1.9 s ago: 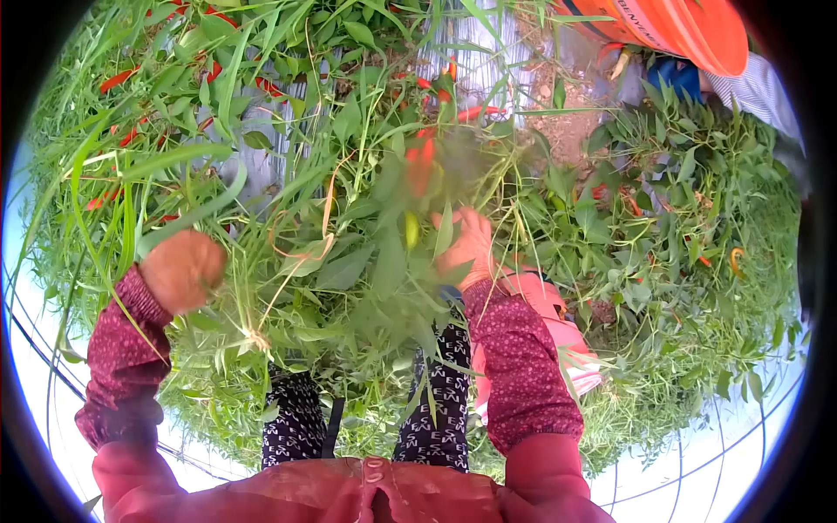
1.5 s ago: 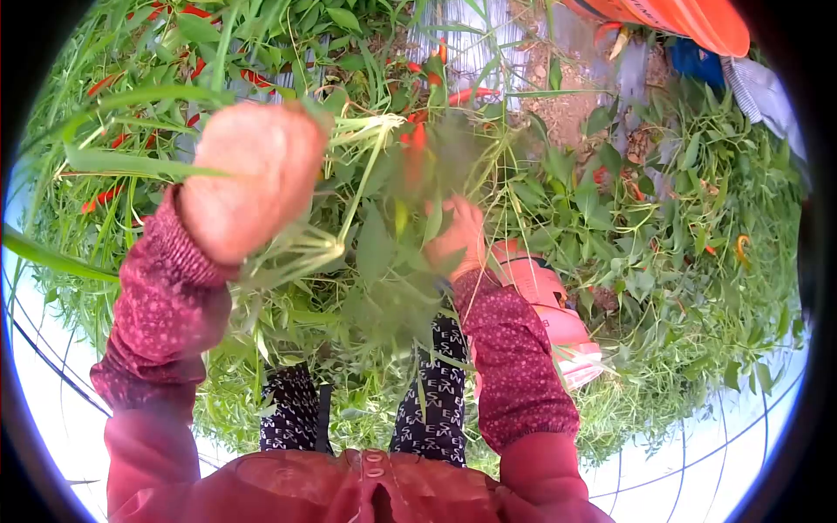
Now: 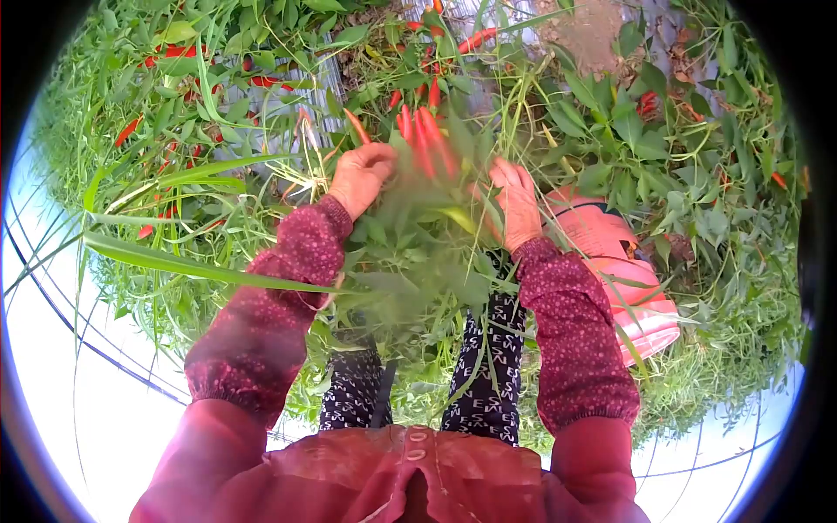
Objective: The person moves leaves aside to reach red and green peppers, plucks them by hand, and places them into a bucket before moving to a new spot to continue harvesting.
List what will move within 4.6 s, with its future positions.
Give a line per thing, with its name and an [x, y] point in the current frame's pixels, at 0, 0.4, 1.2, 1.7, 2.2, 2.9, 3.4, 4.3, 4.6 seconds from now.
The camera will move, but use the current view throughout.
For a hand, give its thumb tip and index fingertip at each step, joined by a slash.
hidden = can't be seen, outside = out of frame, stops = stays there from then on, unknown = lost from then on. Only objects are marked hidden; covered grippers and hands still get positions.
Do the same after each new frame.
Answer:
bunch of red chili peppers: [428, 141] [428, 141] [424, 142] [394, 160] [315, 213] [428, 132] [376, 139] [291, 131] [406, 133]
left hand: [392, 168]/[397, 153] [407, 228]/[413, 215] [420, 159]/[416, 152] [427, 161]/[428, 157] [361, 192]/[370, 181] [442, 134]/[416, 129] [398, 143]/[392, 127] [316, 134]/[316, 124] [416, 154]/[408, 149]
right hand: [493, 197]/[480, 175] [490, 197]/[477, 180] [472, 201]/[475, 181] [480, 204]/[474, 183] [480, 194]/[472, 179] [501, 163]/[490, 158] [457, 193]/[454, 174] [478, 196]/[472, 174] [508, 208]/[488, 190]

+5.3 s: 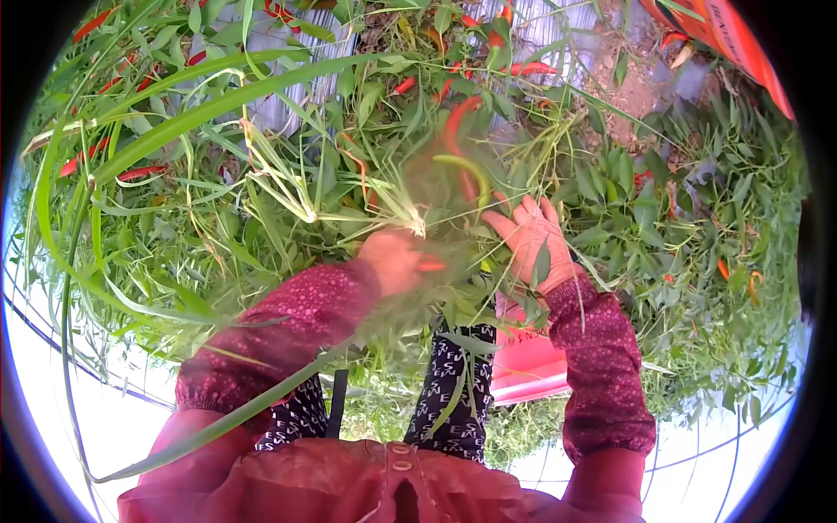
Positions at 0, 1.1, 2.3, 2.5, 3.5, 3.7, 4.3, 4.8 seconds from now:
bunch of red chili peppers: [425, 264] [444, 325] hidden hidden hidden hidden hidden hidden
bunch of red chili peppers: hidden hidden [295, 194] [332, 163] [421, 153] [422, 158] [426, 157] [428, 171]
left hand: [423, 272]/[424, 251] [430, 312]/[432, 303] [434, 311]/[439, 300] [435, 305]/[439, 294] [428, 300]/[432, 298] [424, 299]/[425, 293] [431, 289]/[432, 294] [429, 301]/[426, 293]
right hand: [516, 242]/[494, 214] [530, 219]/[535, 202] [308, 215]/[315, 202] [337, 196]/[347, 181] [402, 178]/[414, 166] [409, 177]/[424, 169] [414, 171]/[427, 174] [406, 187]/[420, 192]

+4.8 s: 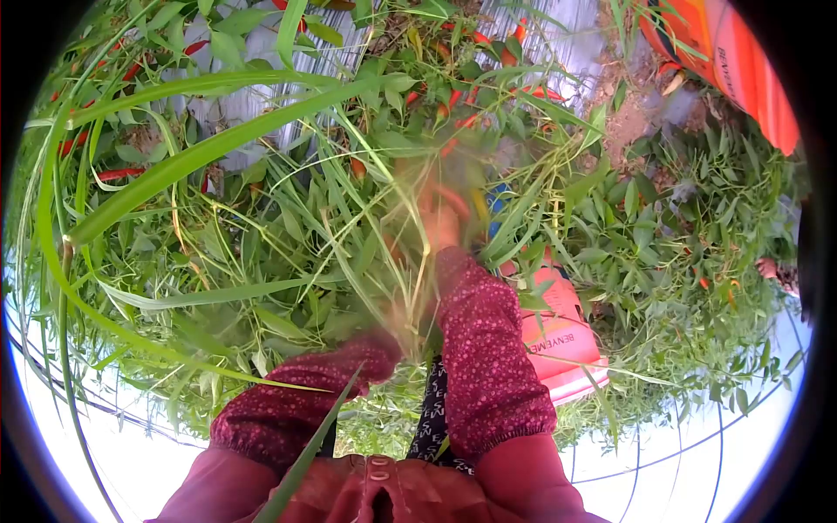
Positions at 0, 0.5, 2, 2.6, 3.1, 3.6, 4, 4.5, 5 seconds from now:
bunch of red chili peppers: hidden hidden [425, 336] [421, 417] [636, 440] [586, 446] hidden hidden hidden
bunch of red chili peppers: [432, 190] [392, 228] [468, 134] [529, 269] [584, 350] [557, 437] hidden hidden hidden
left hand: [428, 321]/[423, 312] [426, 318]/[422, 306] [415, 320]/[414, 310] [432, 395]/[451, 393] [633, 433]/[649, 403] [581, 462]/[594, 431] [647, 343]/[648, 339] [458, 182]/[458, 165] [551, 82]/[555, 82]
right hand: [410, 206]/[422, 211] [407, 262]/[419, 249] [432, 157]/[449, 143] [493, 266]/[504, 242] [572, 356]/[572, 320] [531, 448]/[536, 429] [587, 420]/[583, 414] [416, 284]/[415, 270] [389, 291]/[389, 300]

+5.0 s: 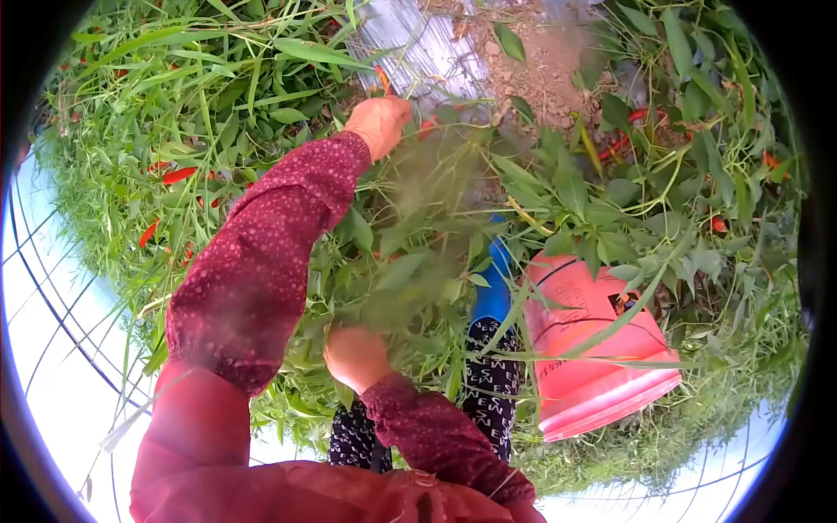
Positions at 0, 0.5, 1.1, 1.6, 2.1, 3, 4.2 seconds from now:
bunch of red chili peppers: [426, 127] [392, 153] [345, 193] [267, 145] [388, 140] [305, 111] [292, 303]
left hand: [394, 121]/[405, 113] [435, 123]/[424, 118] [358, 190]/[354, 183] [287, 145]/[291, 133] [405, 145]/[407, 128] [321, 124]/[323, 123] [251, 199]/[251, 195]
right hand: [329, 346]/[339, 350] [318, 344]/[315, 340] [326, 376]/[330, 377] [322, 363]/[323, 360] [310, 364]/[308, 360] [297, 353]/[293, 346] [286, 314]/[286, 300]

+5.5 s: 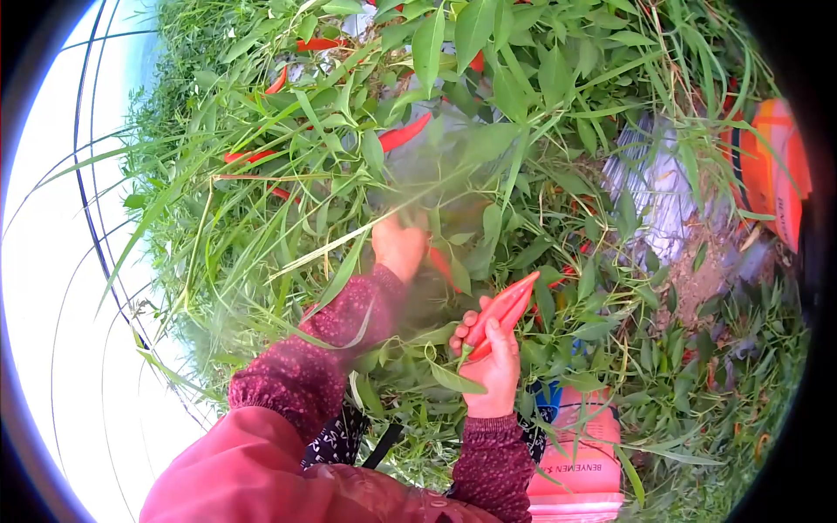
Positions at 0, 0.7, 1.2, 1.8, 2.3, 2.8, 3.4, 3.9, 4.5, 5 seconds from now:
bunch of red chili peppers: [501, 315] [496, 315] [493, 316] [515, 333] [508, 329] [503, 337] [532, 340] [537, 336] [517, 330] [505, 335]
red chili pepper: [441, 265] [375, 223] [383, 226] [401, 231] [436, 276] [468, 318] [486, 331] [490, 332] [496, 307] [482, 312]
red chili pepper: [404, 133] [404, 133] [404, 133] [404, 133] [404, 133] [404, 133] [403, 159] [403, 175] [484, 318] [466, 322]
left hand: [421, 215]/[415, 206] [399, 181]/[401, 168] [401, 172]/[405, 159] [441, 285]/[444, 270] [441, 274]/[450, 260] [501, 232]/[498, 226] [406, 122]/[405, 115] [368, 184]/[374, 167] [471, 349]/[461, 322] [405, 186]/[405, 178]
right hand: [493, 322]/[485, 301] [489, 321]/[482, 299] [486, 322]/[482, 300] [504, 352]/[493, 321] [493, 344]/[489, 310] [489, 351]/[486, 318] [528, 351]/[523, 317] [530, 348]/[525, 314] [503, 338]/[508, 300] [495, 332]/[495, 309]

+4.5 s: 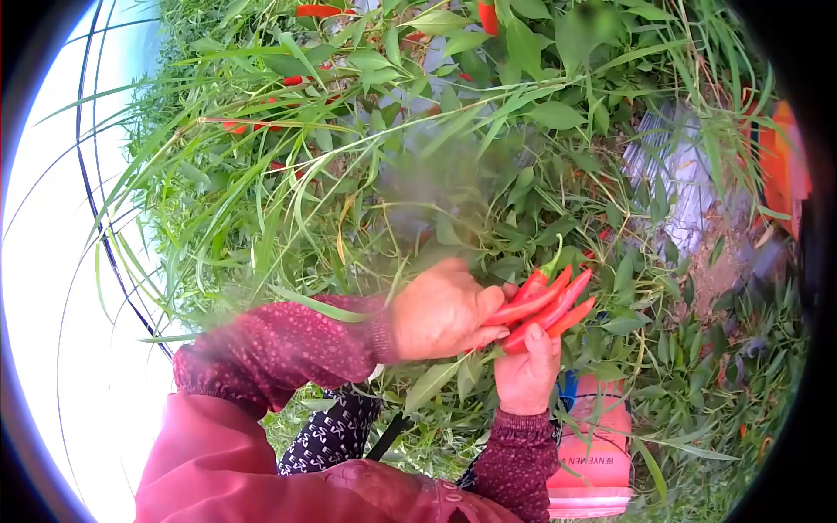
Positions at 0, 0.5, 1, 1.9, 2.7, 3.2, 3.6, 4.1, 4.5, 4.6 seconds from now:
bunch of red chili peppers: [549, 318] [535, 322] [530, 320] [531, 322] [517, 312] [513, 306] [524, 310] [538, 323] [551, 327] [555, 330]
red chili pepper: [527, 293] [511, 297] [506, 298] [507, 303] [496, 295] [492, 289] [501, 293] [517, 303] [534, 305] [540, 307]
red chili pepper: [526, 305] [501, 305] [498, 296] [501, 305] [464, 280] [458, 264] [488, 287] [530, 320] [561, 335] [568, 340]
pair of red chili peppers: hidden hidden hidden [415, 195] [420, 192] [398, 170] [376, 206] [466, 175] [563, 249] [547, 140]
left hand: [499, 338]/[489, 308] [423, 164]/[422, 156] [404, 125]/[417, 119] [376, 156]/[394, 152] [402, 154]/[402, 146] [373, 124]/[372, 116] [369, 156]/[376, 163] [490, 68]/[512, 92] [640, 172]/[642, 151] [595, 23]/[595, 24]
right hand: [535, 327]/[539, 286] [525, 319]/[524, 295] [525, 314]/[520, 292] [531, 319]/[523, 297] [524, 307]/[516, 289] [519, 300]/[509, 288] [527, 308]/[517, 291] [541, 322]/[532, 297] [556, 323]/[547, 304] [561, 328]/[551, 305]

